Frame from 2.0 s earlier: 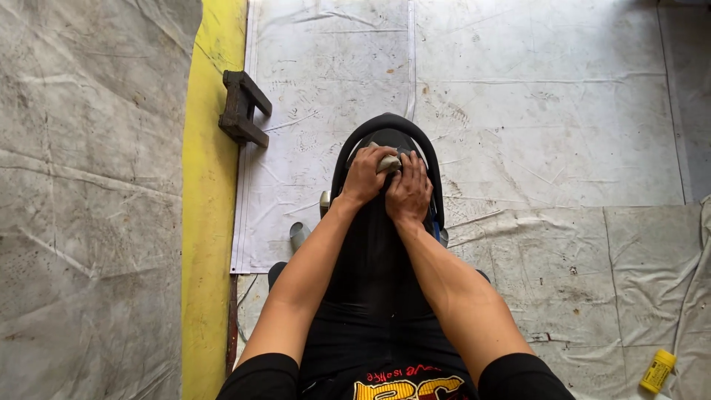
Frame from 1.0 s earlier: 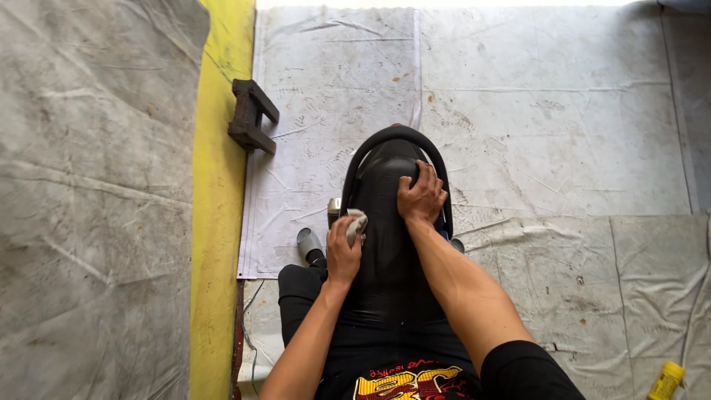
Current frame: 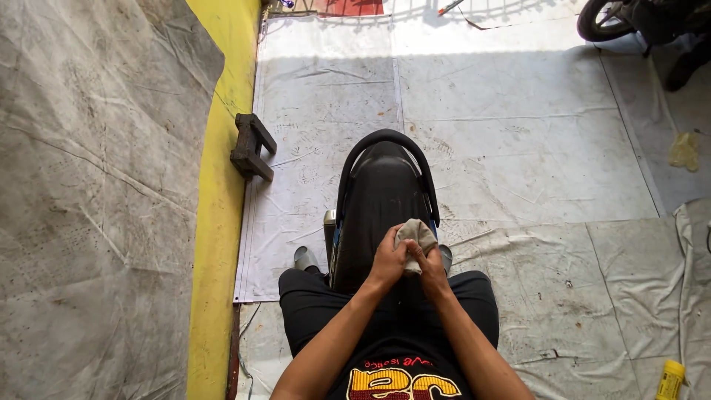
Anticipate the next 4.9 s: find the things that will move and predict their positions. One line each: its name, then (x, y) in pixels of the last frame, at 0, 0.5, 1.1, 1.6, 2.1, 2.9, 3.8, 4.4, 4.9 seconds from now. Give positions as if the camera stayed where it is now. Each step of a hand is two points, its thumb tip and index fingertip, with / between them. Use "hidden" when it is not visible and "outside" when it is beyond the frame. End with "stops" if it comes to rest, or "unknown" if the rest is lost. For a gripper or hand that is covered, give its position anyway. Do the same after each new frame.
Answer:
small grey cleaning cloth: (416, 241) (447, 228) (418, 219) (418, 189) (411, 172) (403, 153) (358, 183) (360, 178) (356, 197)
left hand: (408, 238)/(404, 227) (369, 226)/(354, 215) (374, 214)/(355, 205) (375, 211)/(356, 201) (374, 209)/(357, 199) (375, 207)/(358, 197) (379, 207)/(359, 203) stops
right hand: (411, 241)/(409, 228) (435, 243)/(442, 239) (409, 234)/(418, 210) (416, 191)/(420, 181) (404, 179)/(410, 162) (397, 151)/(402, 143) (357, 194)/(352, 180) (359, 183)/(357, 167) (354, 205)/(352, 192)

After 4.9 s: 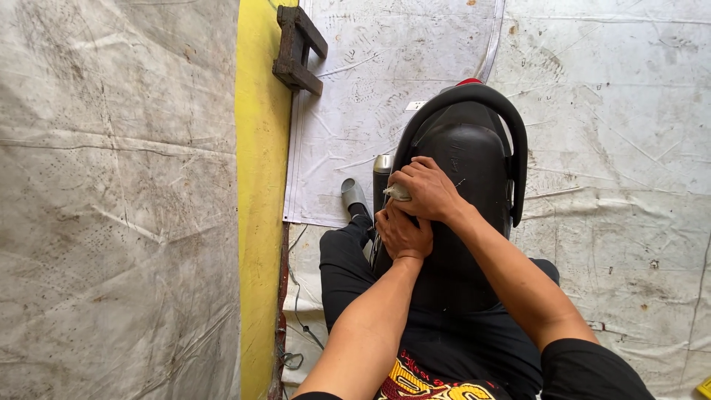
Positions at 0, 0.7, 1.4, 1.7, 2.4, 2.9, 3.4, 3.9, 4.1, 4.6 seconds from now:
small grey cleaning cloth: (398, 192) (464, 134) (466, 132) (471, 134) (495, 163) (494, 213) (495, 249) (487, 249) (481, 245) (479, 198)
left hand: (424, 207)/(399, 194) (419, 209)/(400, 189) (417, 209)/(398, 189) (415, 210)/(397, 190) (412, 211)/(394, 191) (411, 210)/(391, 193) (408, 210)/(388, 192) (411, 209)/(391, 193) (413, 210)/(392, 192) (418, 208)/(397, 189)
right hand: (393, 203)/(393, 185) (466, 132)/(462, 123) (446, 146)/(459, 120) (464, 139)/(465, 123) (492, 178)/(497, 159) (492, 223)/(497, 205) (490, 255)/(494, 242) (481, 256)/(483, 246) (476, 245)/(481, 235) (477, 198)/(476, 190)

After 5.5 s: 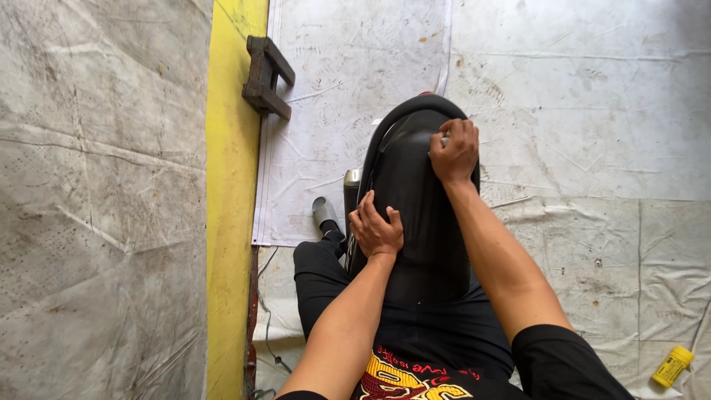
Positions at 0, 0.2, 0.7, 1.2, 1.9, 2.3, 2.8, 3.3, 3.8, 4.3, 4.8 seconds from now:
small grey cleaning cloth: (444, 139) (444, 155) (440, 223) (440, 242) (433, 210) (424, 162) (422, 141) (463, 141) (340, 187) (406, 128) (373, 173)
right hand: (440, 133)/(445, 130) (442, 148)/(446, 145) (437, 213)/(442, 210) (436, 235)/(438, 232) (430, 198)/(430, 198) (420, 153)/(423, 153) (417, 133)/(419, 132) (457, 134)/(460, 132) (333, 198)/(330, 192) (405, 114)/(408, 110) (369, 169)/(377, 159)

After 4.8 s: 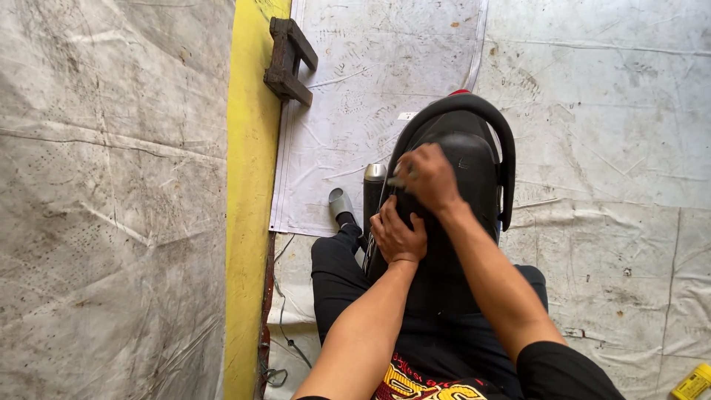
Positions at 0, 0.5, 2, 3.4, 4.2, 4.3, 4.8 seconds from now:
small grey cleaning cloth: (399, 179) (439, 162) (417, 174) (455, 225) (458, 242) (453, 242) (458, 264)
right hand: (395, 174)/(404, 164) (441, 164)/(445, 163) (411, 169)/(413, 166) (451, 219)/(470, 203) (442, 250)/(470, 228) (441, 240)/(467, 218) (449, 272)/(459, 256)

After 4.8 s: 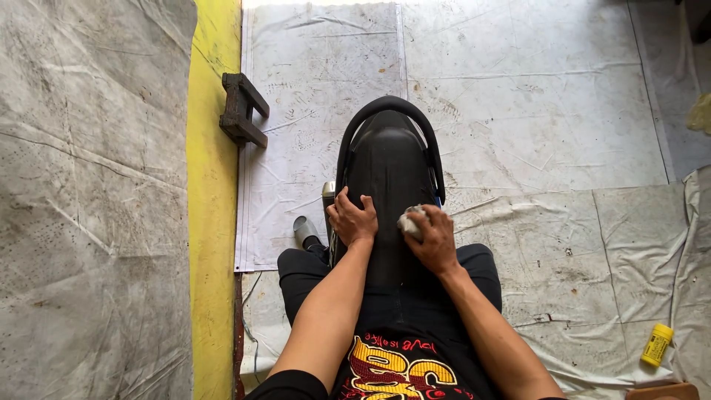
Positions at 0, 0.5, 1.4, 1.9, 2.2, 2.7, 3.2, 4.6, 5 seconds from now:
small grey cleaning cloth: (411, 222) (396, 226) (425, 208) (417, 176) (412, 153) (367, 127) (373, 129) (413, 233) (382, 232)
right hand: (406, 234)/(409, 214) (396, 240)/(394, 222) (418, 212)/(427, 197) (411, 175)/(417, 163) (408, 151)/(410, 142) (367, 126)/(369, 118) (369, 137)/(367, 128) (410, 238)/(411, 229) (382, 228)/(377, 220)

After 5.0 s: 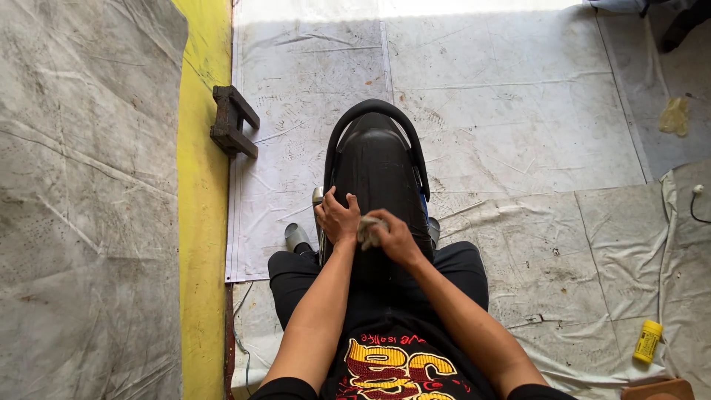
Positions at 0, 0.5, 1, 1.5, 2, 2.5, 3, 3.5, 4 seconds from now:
small grey cleaning cloth: (370, 231) (383, 222) (384, 217) (359, 208) (358, 208) (359, 209) (342, 215) (328, 240) (375, 247)
left hand: (349, 195)/(330, 189) (348, 228)/(336, 215) (390, 235)/(377, 207) (358, 217)/(353, 206) (385, 214)/(363, 189) (369, 222)/(364, 198) (343, 226)/(343, 212) (330, 237)/(333, 228) (368, 237)/(367, 234)
right hand: (369, 227)/(365, 220) (403, 199)/(376, 208) (408, 201)/(379, 206) (399, 204)/(380, 201) (395, 205)/(378, 200) (396, 206)/(381, 202) (395, 208)/(380, 203) (393, 210)/(379, 204) (383, 225)/(381, 226)

